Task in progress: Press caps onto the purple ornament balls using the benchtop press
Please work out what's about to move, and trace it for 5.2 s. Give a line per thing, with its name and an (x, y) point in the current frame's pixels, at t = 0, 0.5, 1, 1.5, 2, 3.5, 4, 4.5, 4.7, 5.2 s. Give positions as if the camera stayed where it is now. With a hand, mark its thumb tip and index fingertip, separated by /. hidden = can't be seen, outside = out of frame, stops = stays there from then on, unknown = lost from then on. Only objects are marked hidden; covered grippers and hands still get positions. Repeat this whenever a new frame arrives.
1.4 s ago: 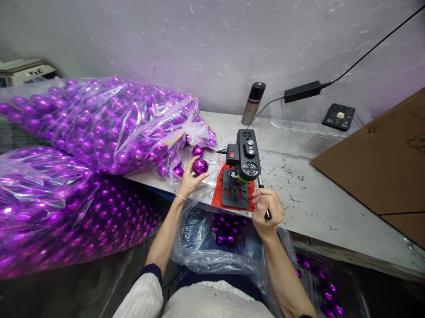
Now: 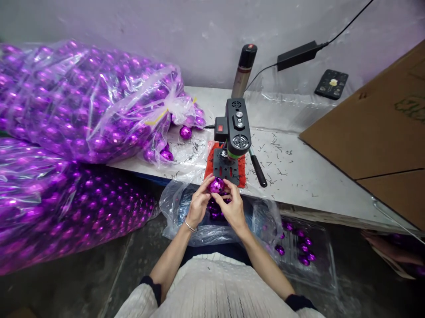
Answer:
purple ornament ball: (216, 186) (227, 195) (227, 190) (242, 201) (243, 201) hidden hidden hidden hidden hidden
purple ornament ball: (164, 150) (164, 150) (164, 150) (164, 150) (164, 150) hidden (170, 142) (192, 161) (200, 166) (209, 166)
left hand: (210, 194)/(215, 177) (220, 194)/(224, 188) (223, 191)/(227, 189) (238, 199)/(237, 194) (248, 207)/(240, 190) (174, 148)/(175, 141) (175, 147)/(168, 136) (188, 158)/(195, 159) (196, 161)/(202, 161) (206, 162)/(212, 162)
right hand: (214, 193)/(222, 180) (225, 201)/(230, 187) (224, 199)/(230, 184) (235, 208)/(243, 192) (237, 210)/(249, 197) unknown

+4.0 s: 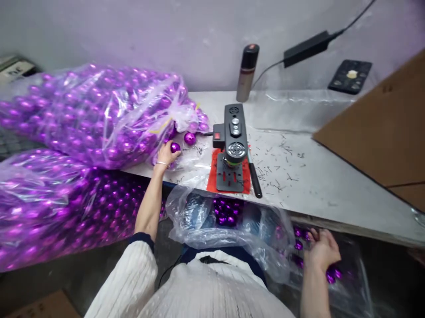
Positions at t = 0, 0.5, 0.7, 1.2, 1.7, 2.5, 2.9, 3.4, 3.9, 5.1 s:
black press lever handle: (255, 180) (255, 180) (255, 180) (256, 183) (258, 182) (256, 184) (256, 185) (254, 190) (250, 193) (255, 193)
purple ornament ball: (175, 148) (193, 168) (200, 173) (209, 173) (222, 170) (218, 167) (226, 171) (228, 172) (227, 171) (219, 218)
left hand: (180, 153)/(174, 143) (191, 165)/(197, 165) (198, 167)/(204, 167) (208, 168)/(215, 167) (230, 176)/(222, 163) (225, 172)/(220, 160) (234, 180)/(227, 163) (238, 183)/(230, 164) (237, 183)/(231, 166) (222, 183)/(206, 156)
right hand: (322, 223)/(321, 224) (315, 215)/(332, 213) (279, 200)/(291, 190) (246, 183)/(255, 171) (246, 182)/(247, 170) (246, 184)/(245, 173) (245, 185)/(244, 175) (245, 183)/(241, 188) (245, 190)/(240, 193) (248, 184)/(243, 193)

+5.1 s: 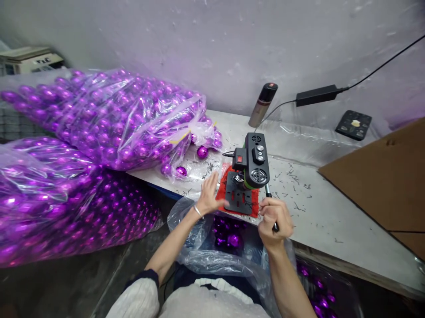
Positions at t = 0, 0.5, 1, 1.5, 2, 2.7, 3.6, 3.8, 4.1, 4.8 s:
black press lever handle: (274, 219) (272, 218) (281, 213) (277, 216) (276, 217) (267, 219) (276, 220) (276, 220) (276, 219) (284, 212)
purple ornament ball: (202, 152) (203, 153) (228, 190) (239, 194) (240, 193) (241, 193) hidden hidden hidden hidden
purple ornament ball: hidden hidden (205, 147) (205, 147) (205, 147) (205, 147) (205, 147) (205, 148) (208, 156) (227, 182)
left hand: (231, 202)/(218, 172) (212, 154)/(200, 149) (235, 196)/(226, 181) (244, 203)/(240, 185) (246, 202)/(239, 184) (246, 203)/(239, 185) (217, 170)/(211, 159) (210, 149)/(204, 144) (211, 153)/(208, 151) (231, 185)/(226, 175)
right hand: (267, 209)/(260, 217) (266, 209)/(259, 217) (274, 200)/(265, 211) (269, 204)/(262, 212) (268, 207)/(260, 212) (263, 216)/(255, 217) (270, 207)/(261, 216) (270, 208)/(261, 216) (271, 208)/(261, 215) (280, 198)/(269, 212)

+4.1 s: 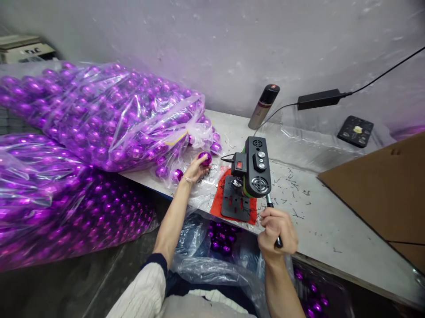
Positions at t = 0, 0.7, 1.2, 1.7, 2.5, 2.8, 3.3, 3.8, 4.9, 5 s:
black press lever handle: (276, 231) (285, 227) (284, 228) (273, 232) (260, 226) (277, 228) (274, 230) (273, 230) (277, 230) (277, 231)
purple ornament ball: (205, 159) (224, 188) (237, 197) (240, 198) (238, 198) (239, 201) hidden hidden hidden hidden
purple ornament ball: (216, 148) (216, 148) (216, 148) (216, 148) (216, 148) (216, 148) (216, 148) (212, 157) (238, 200) (237, 197)
left hand: (209, 155)/(206, 153) (229, 190)/(223, 179) (241, 206)/(235, 189) (244, 208)/(237, 189) (243, 207)/(237, 189) (242, 209)/(236, 192) (218, 161)/(212, 151) (215, 153)/(214, 151) (242, 211)/(237, 190) (240, 206)/(235, 186)
right hand: (270, 218)/(260, 225) (281, 210)/(269, 224) (277, 213)/(266, 223) (266, 221)/(257, 224) (258, 226)/(249, 224) (271, 217)/(260, 222) (267, 218)/(259, 227) (268, 218)/(259, 227) (268, 217)/(260, 223) (269, 217)/(260, 223)

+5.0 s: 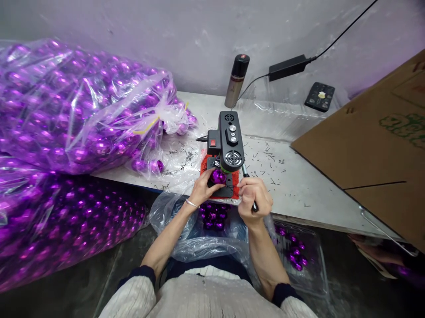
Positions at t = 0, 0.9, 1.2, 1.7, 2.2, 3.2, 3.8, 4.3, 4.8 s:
purple ornament ball: (218, 177) (217, 174) (220, 177) (220, 178) (220, 177) (203, 228) hidden hidden hidden
purple ornament ball: (157, 167) (157, 167) (157, 167) (157, 167) (157, 167) (157, 167) (174, 160) (202, 169) (215, 172)
left hand: (223, 185)/(216, 168) (220, 183)/(217, 167) (225, 184)/(219, 168) (227, 186)/(220, 169) (228, 186)/(220, 169) (180, 169)/(175, 157) (176, 155)/(172, 152) (204, 166)/(202, 160) (220, 177)/(211, 165)
right hand: (245, 188)/(238, 195) (244, 189)/(238, 197) (244, 190)/(237, 196) (241, 193)/(235, 196) (242, 199)/(233, 199) (247, 188)/(238, 198) (247, 188)/(238, 197) (250, 183)/(242, 196) (252, 182)/(242, 194)

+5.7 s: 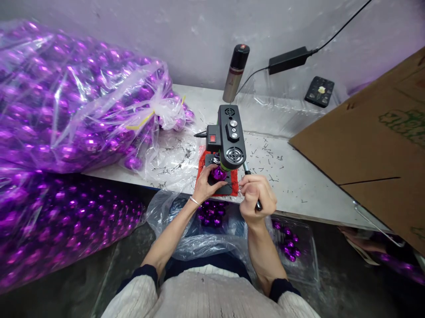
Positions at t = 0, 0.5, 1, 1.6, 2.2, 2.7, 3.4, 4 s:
black press lever handle: (255, 197) (250, 200) (245, 198) (243, 197) (255, 196) (251, 199) (258, 194) (257, 194)
purple ornament ball: (218, 174) (220, 175) (220, 174) (219, 174) (219, 192) hidden hidden hidden
purple ornament ball: hidden hidden hidden hidden hidden hidden (196, 161) (205, 169)
left hand: (226, 183)/(218, 167) (226, 182)/(220, 168) (225, 182)/(219, 168) (225, 181)/(219, 167) (224, 209)/(217, 180) (184, 126)/(180, 121) (193, 150)/(196, 157) (210, 170)/(200, 161)
right hand: (247, 186)/(239, 194) (244, 192)/(235, 196) (241, 196)/(233, 196) (240, 196)/(231, 197) (249, 184)/(241, 194) (245, 188)/(237, 196) (251, 180)/(242, 193) (249, 182)/(240, 191)

